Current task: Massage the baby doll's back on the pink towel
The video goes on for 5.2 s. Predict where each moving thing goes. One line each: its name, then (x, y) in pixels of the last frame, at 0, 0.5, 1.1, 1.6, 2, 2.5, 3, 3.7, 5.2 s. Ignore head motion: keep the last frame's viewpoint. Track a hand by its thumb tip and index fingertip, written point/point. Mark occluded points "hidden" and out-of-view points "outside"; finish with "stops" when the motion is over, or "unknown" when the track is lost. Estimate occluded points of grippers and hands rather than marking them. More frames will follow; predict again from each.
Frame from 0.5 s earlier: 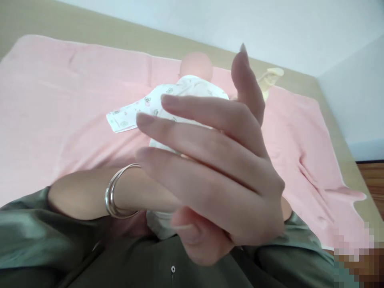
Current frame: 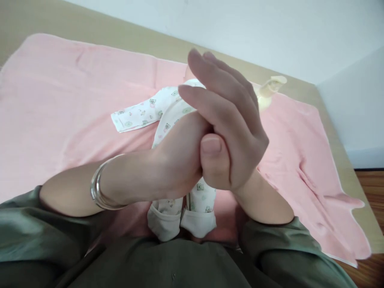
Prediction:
baby doll in white patterned pajamas: (174, 120) (174, 120) (186, 144) (184, 145) stops

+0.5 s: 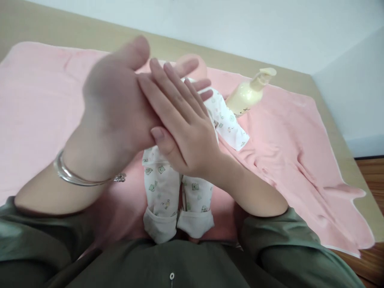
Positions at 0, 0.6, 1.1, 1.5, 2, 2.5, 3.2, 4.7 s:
baby doll in white patterned pajamas: (180, 164) (180, 142) stops
left hand: (135, 44)/(193, 62) (175, 79)/(180, 87) (173, 90)/(180, 91) (173, 94)/(180, 89) (172, 94)/(181, 90) (171, 95)/(180, 91) (176, 96)/(183, 87) (186, 100)/(182, 86)
right hand: (158, 117)/(134, 88) (182, 107)/(175, 91) (174, 119)/(172, 98) (181, 110)/(195, 91) (186, 102)/(184, 86) (177, 117)/(174, 96) (185, 100)/(189, 83) (188, 111)/(184, 95)

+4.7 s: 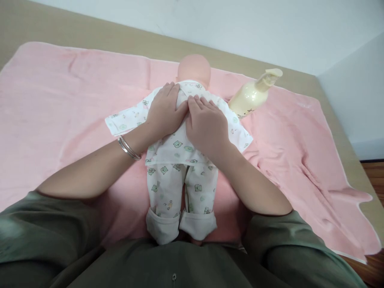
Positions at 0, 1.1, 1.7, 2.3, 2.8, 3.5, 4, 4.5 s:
left hand: (189, 100)/(186, 87) (187, 105)/(184, 93) (185, 96)/(187, 96) (188, 98)/(186, 92) (190, 110)/(192, 100) (191, 106)/(190, 91) (189, 105)/(191, 91) (192, 104)/(189, 89)
right hand: (192, 112)/(188, 96) (194, 105)/(196, 89) (194, 108)/(193, 113) (195, 103)/(193, 93) (195, 103)/(194, 91) (197, 105)/(194, 96) (194, 105)/(197, 106) (194, 109)/(198, 95)

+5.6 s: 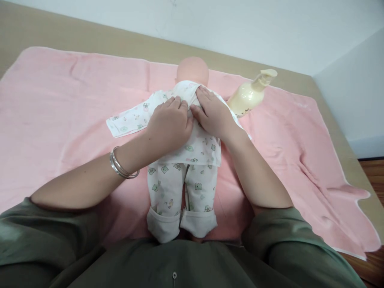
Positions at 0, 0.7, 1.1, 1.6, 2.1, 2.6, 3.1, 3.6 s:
left hand: (189, 113)/(186, 108) (188, 107)/(188, 93) (190, 110)/(190, 98) (192, 115)/(188, 99) (183, 99)/(186, 88) (184, 100)/(185, 89) (191, 109)/(190, 95) (188, 100)/(189, 89)
right hand: (193, 107)/(195, 88) (196, 102)/(194, 103) (197, 103)/(196, 108) (196, 101)/(198, 88) (193, 110)/(196, 97) (192, 106)/(196, 89) (191, 107)/(195, 88) (191, 111)/(195, 96)

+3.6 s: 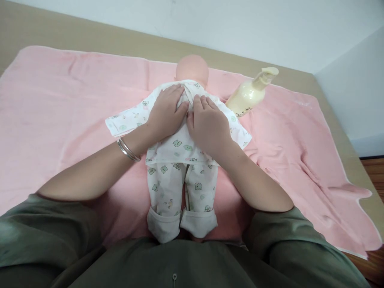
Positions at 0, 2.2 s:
right hand: (191, 110)/(195, 95) (191, 103)/(186, 84)

